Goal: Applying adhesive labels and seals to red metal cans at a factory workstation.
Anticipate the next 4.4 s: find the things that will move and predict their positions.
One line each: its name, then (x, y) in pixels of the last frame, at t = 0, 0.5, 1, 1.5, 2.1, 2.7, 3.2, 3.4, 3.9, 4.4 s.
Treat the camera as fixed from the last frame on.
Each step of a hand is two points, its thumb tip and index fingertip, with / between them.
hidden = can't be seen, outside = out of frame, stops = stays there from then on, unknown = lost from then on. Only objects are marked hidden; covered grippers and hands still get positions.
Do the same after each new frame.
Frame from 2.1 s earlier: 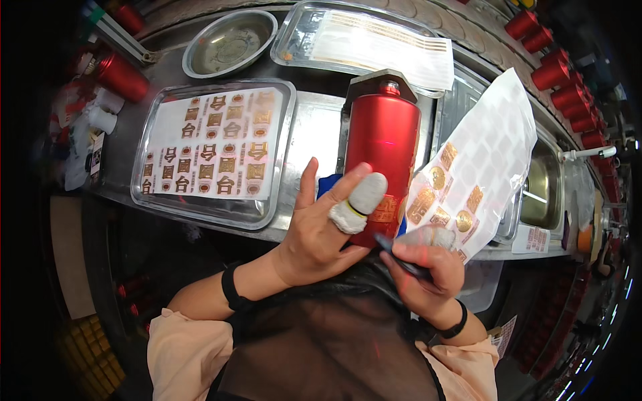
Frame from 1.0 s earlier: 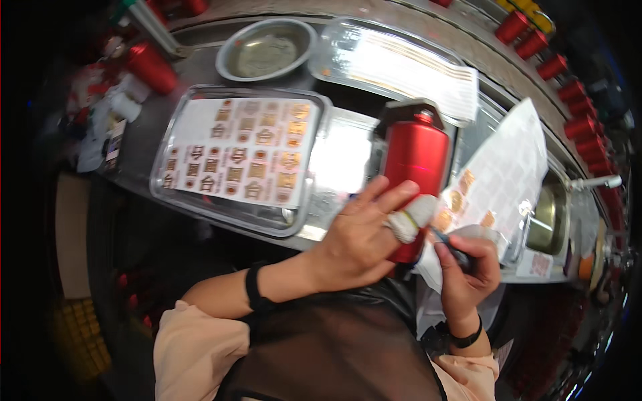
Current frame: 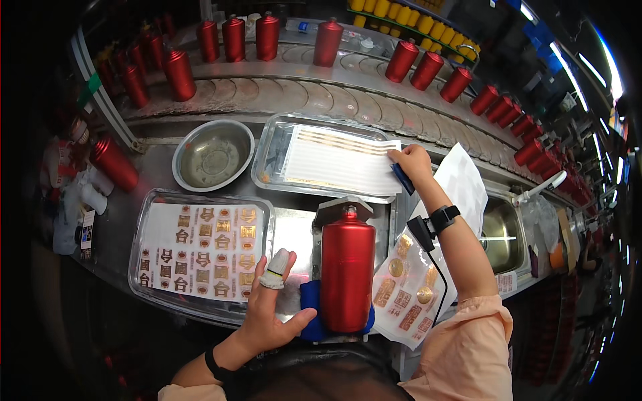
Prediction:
dark blue scraper: (402, 178) (403, 174) (383, 204) hidden hidden (402, 348) (403, 349) (402, 349) (398, 347) (395, 344)
thin gold strip: (346, 148) (349, 148) (361, 160) (373, 305) (353, 338) (346, 319) (353, 318) (352, 319) (349, 317) (347, 316)
left hand: (310, 313)/(288, 258) (309, 299)/(287, 244) (352, 145)/(350, 132) (323, 309)/(337, 263) (340, 344)/(345, 319) (316, 319)/(302, 282) (333, 320)/(309, 276) (328, 319)/(304, 275) (318, 337)/(318, 308) (311, 339)/(322, 322)
right hand: (391, 152)/(402, 159) (400, 148)/(406, 151) (368, 165)/(378, 167) (435, 298)/(430, 303) (367, 345)/(370, 343) (380, 320)/(383, 321) (384, 319)/(387, 322) (383, 318)/(386, 321) (379, 316)/(383, 319) (376, 312)/(380, 314)

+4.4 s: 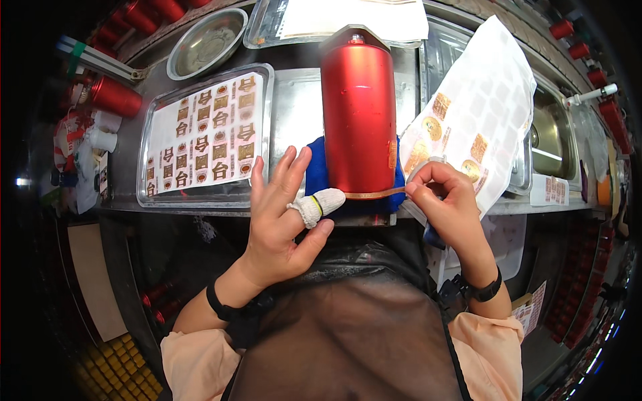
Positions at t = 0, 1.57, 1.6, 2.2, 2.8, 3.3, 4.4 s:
thin gold strip: (373, 194) (375, 196) (373, 196) (389, 193) (379, 195) stops
left hand: (321, 221)/(334, 195) (359, 200)/(354, 195) (354, 201)/(353, 192) (364, 199)/(359, 195) (343, 200)/(355, 193) (343, 212)/(353, 183) (333, 217)/(347, 198)
right hand: (409, 188)/(415, 192) (398, 194)/(401, 197) (396, 195)/(399, 198) (397, 191)/(401, 194) (398, 193)/(402, 195) (393, 193)/(399, 194) (398, 191)/(402, 194)

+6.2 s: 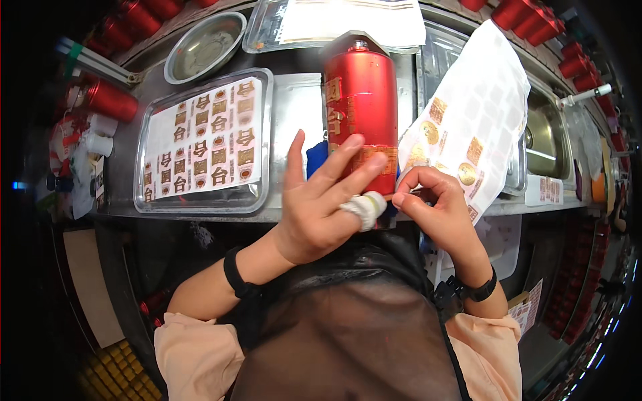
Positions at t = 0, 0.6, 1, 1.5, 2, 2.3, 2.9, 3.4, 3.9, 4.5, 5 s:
dark blue scraper: hidden hidden (415, 249) (418, 245) (406, 235) (393, 216) (398, 213) hidden hidden hidden hidden
thin gold strip: (388, 197) (383, 197) (369, 199) (377, 198) (366, 200) (373, 200) (379, 198) (365, 197) (351, 197) (356, 197) (360, 196)
left hand: (361, 202)/(362, 202) (360, 202)/(356, 203) (350, 200)/(351, 197) (351, 202)/(356, 202) (350, 204)/(342, 191) (334, 204)/(338, 195) (336, 201)/(345, 194) (363, 206)/(366, 203) (337, 202)/(342, 157) (341, 198)/(352, 150) (361, 192)/(377, 139)
right hand: (395, 198)/(400, 199) (391, 197)/(396, 199) (385, 201)/(391, 204) (386, 200)/(391, 205) (384, 202)/(393, 190) (357, 200)/(387, 177) (364, 197)/(388, 179) (400, 192)/(400, 184) (388, 220)/(377, 212) (360, 232)/(347, 215) (388, 218)/(382, 208)

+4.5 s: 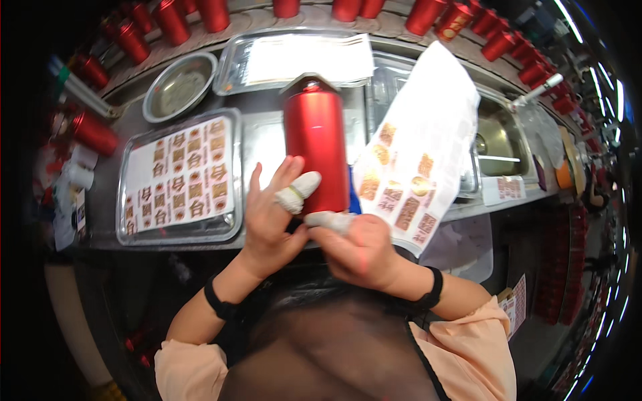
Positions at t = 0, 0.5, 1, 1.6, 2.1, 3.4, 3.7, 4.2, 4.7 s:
dark blue scraper: hidden hidden hidden hidden (432, 264) hidden (389, 197) hidden hidden
square gold character decal: (425, 228) (425, 228) (424, 228) (422, 229) (427, 234) (402, 147) (320, 165) (315, 139) (320, 142)
left hand: (308, 219)/(313, 175) (325, 212)/(333, 164) (318, 214)/(305, 161) (320, 214)/(302, 162) (324, 217)/(301, 164) (330, 219)/(290, 146) (329, 224)/(285, 153) (317, 155)/(286, 119) (311, 152)/(289, 126)
right hand: (327, 247)/(314, 231) (351, 232)/(344, 223) (413, 226)/(413, 218) (420, 226)/(424, 233) (435, 226)/(433, 233) (413, 148)/(420, 149) (333, 160)/(342, 157) (321, 128)/(333, 122) (326, 143)/(351, 127)

